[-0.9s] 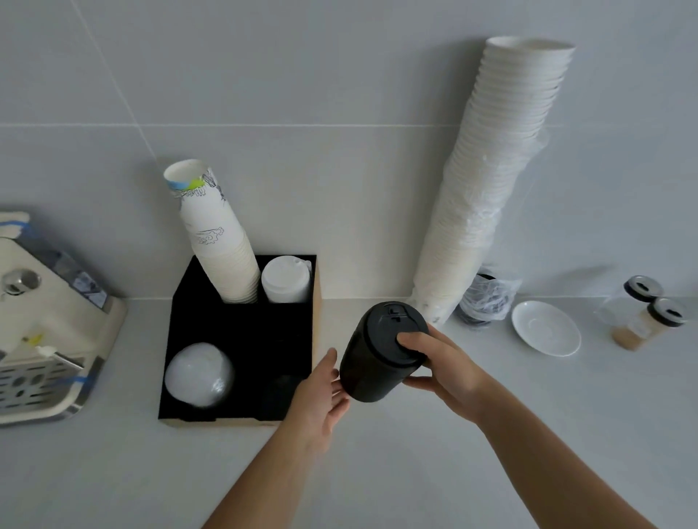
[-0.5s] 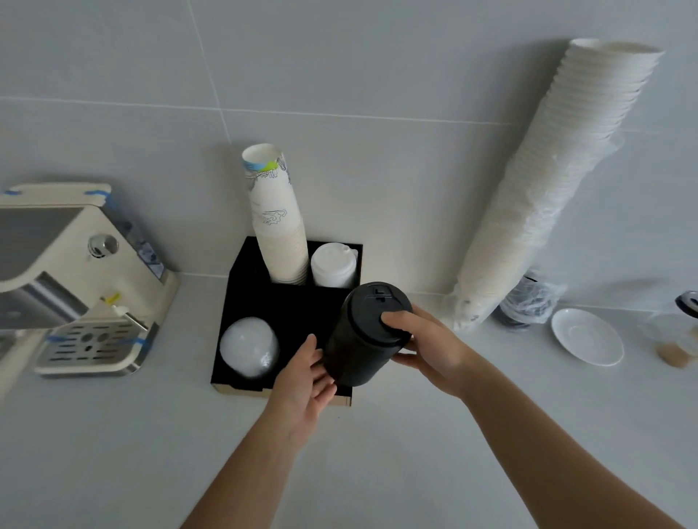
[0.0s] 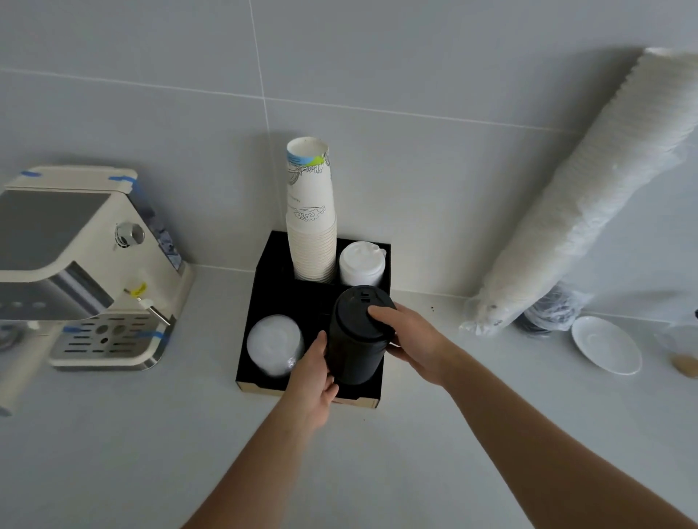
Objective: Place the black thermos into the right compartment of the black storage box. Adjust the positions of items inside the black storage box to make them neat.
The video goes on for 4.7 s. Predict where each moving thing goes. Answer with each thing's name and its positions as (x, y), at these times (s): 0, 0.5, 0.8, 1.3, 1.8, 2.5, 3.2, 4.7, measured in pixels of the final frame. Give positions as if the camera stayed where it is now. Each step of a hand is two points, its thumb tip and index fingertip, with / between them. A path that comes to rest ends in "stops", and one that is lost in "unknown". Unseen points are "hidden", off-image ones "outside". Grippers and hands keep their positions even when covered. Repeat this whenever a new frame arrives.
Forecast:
left hand: (328, 332)/(334, 344) (323, 326)/(334, 343) (342, 325)/(346, 328) (334, 324)/(321, 323) (345, 334)/(344, 328) (346, 323)/(349, 319) (273, 357)/(279, 353) (254, 350)/(256, 341)
right hand: (368, 310)/(357, 306) (358, 323)/(350, 316) (355, 325)/(351, 316) (379, 322)/(377, 310) (367, 329)/(358, 314) (374, 325)/(372, 316) (343, 345)/(335, 332) (282, 346)/(302, 324)

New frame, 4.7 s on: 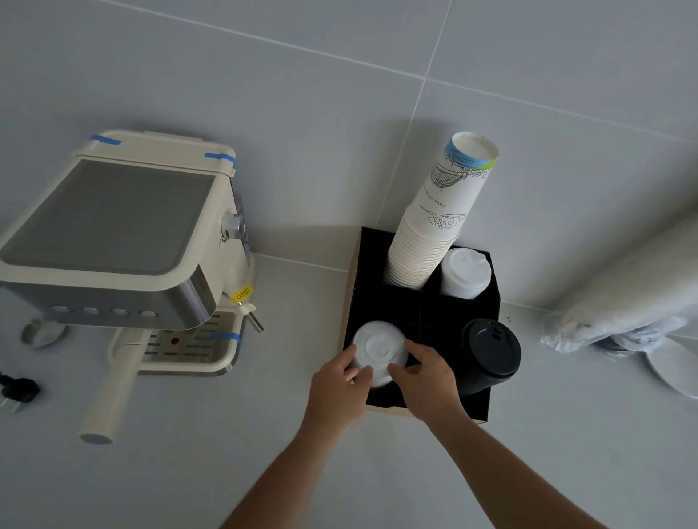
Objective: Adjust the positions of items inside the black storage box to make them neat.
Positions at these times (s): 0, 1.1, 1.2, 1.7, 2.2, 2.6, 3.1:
stack of translucent cup lids: (378, 351) (393, 350) stops
left hand: (365, 367)/(368, 357) (405, 311)/(403, 293) (421, 301)/(417, 285) (470, 289)/(459, 269) (470, 290)/(457, 263) (466, 288)/(455, 272) (469, 287)/(454, 260)
right hand: (392, 363)/(405, 337) (500, 301)/(504, 302) (512, 286)/(506, 275) (478, 284)/(497, 256) (464, 283)/(481, 257) (467, 284)/(477, 252) (474, 282)/(484, 248)

